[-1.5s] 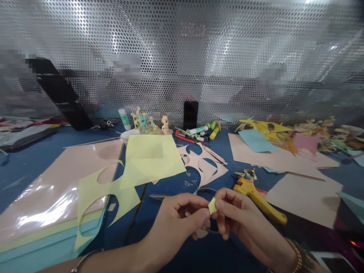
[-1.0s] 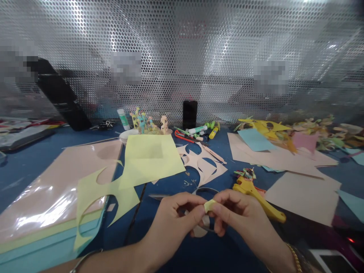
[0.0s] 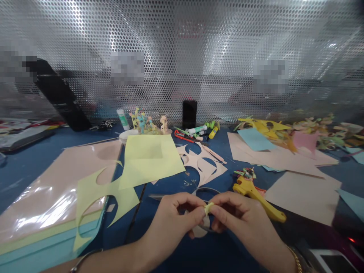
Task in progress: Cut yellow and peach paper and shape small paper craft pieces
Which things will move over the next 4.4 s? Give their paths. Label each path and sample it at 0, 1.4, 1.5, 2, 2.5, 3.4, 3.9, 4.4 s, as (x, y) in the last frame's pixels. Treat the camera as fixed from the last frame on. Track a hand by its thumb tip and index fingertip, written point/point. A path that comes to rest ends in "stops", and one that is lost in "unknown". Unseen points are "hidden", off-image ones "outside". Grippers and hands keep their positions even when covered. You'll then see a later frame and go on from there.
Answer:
small yellow folded paper star: (209, 208) (208, 205) (208, 205) (208, 205) (208, 204) (207, 203) (207, 203) (201, 172)
left hand: (206, 210)/(207, 210) (207, 208)/(206, 201) (207, 206)/(209, 204) (206, 206)/(206, 212) (205, 205)/(206, 210) (205, 201)/(207, 207) (204, 198)/(206, 206) (199, 168)/(198, 175)
right hand: (208, 206)/(208, 212) (208, 204)/(207, 209) (208, 203)/(206, 209) (208, 203)/(203, 207) (209, 203)/(207, 209) (208, 202)/(205, 208) (209, 203)/(207, 209) (203, 169)/(198, 178)

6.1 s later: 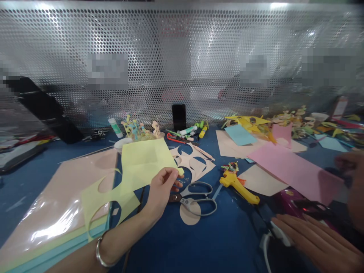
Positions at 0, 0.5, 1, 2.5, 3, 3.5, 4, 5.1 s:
small yellow folded paper star: (181, 171) (181, 172) (181, 171) (186, 184) (181, 176) (184, 178) (178, 179) (179, 187)
left hand: (179, 170)/(179, 175) (178, 170)/(179, 175) (178, 170)/(179, 174) (181, 182)/(184, 187) (178, 174)/(179, 180) (182, 175)/(184, 180) (174, 178)/(177, 182) (178, 184)/(179, 190)

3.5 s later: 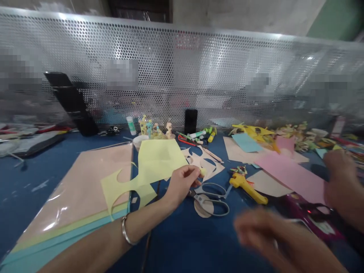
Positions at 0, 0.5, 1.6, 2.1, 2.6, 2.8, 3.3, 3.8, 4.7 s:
small yellow folded paper star: (202, 172) (195, 174) (197, 181) (197, 180) (198, 181) (199, 180) (198, 180) (197, 181) (192, 175)
left hand: (201, 169)/(202, 174) (192, 172)/(194, 176) (196, 177)/(196, 183) (195, 178)/(196, 180) (198, 183)/(199, 179) (197, 185)/(198, 176) (197, 182)/(198, 176) (196, 180)/(197, 182) (192, 174)/(191, 176)

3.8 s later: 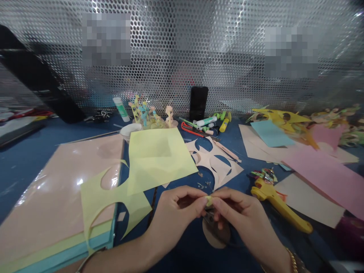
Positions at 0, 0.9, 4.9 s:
small yellow folded paper star: (209, 201) (202, 189) (193, 182)
left hand: (208, 199)/(209, 200) (202, 189)/(199, 190) (190, 177)/(191, 175)
right hand: (210, 198)/(208, 205) (239, 189)/(234, 184) (224, 229)/(217, 218)

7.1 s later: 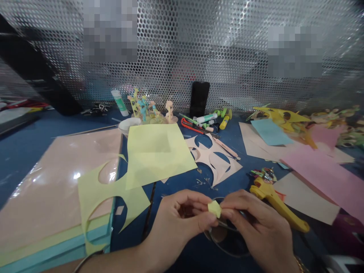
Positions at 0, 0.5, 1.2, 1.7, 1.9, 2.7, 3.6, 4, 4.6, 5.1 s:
left hand: (218, 216)/(212, 206) (215, 214)/(211, 197) (217, 217)/(219, 201) (217, 216)/(221, 201) (216, 217)/(220, 201) (216, 216)/(218, 197) (214, 212)/(210, 202) (214, 206)/(213, 207) (216, 207)/(215, 209) (219, 216)/(215, 195)
right hand: (223, 207)/(220, 211) (222, 210)/(219, 212) (222, 208)/(219, 212) (225, 213)/(218, 212) (222, 210)/(219, 212) (222, 212)/(219, 214) (217, 212)/(216, 211) (221, 213)/(217, 214) (224, 211)/(218, 217) (221, 206)/(216, 207)

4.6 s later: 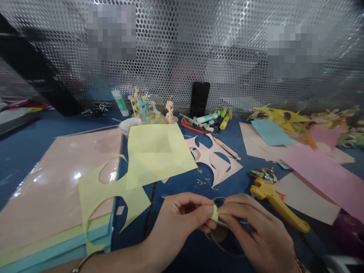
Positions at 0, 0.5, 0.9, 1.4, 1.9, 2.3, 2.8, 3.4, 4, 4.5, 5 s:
left hand: (216, 207)/(216, 209) (220, 216)/(216, 195) (216, 214)/(213, 203) (217, 215)/(216, 204) (217, 211)/(213, 203) (218, 222)/(217, 206) (219, 221)/(214, 202) (214, 215)/(217, 203) (212, 213)/(221, 201) (217, 218)/(222, 208) (214, 213)/(211, 203)
right hand: (225, 211)/(219, 217) (222, 206)/(217, 207) (221, 208)/(218, 209) (223, 210)/(223, 215) (223, 208)/(219, 209) (223, 209)/(220, 214) (226, 213)/(224, 215) (224, 209)/(222, 209) (224, 209)/(222, 211) (226, 212)/(225, 218) (227, 209)/(225, 209)

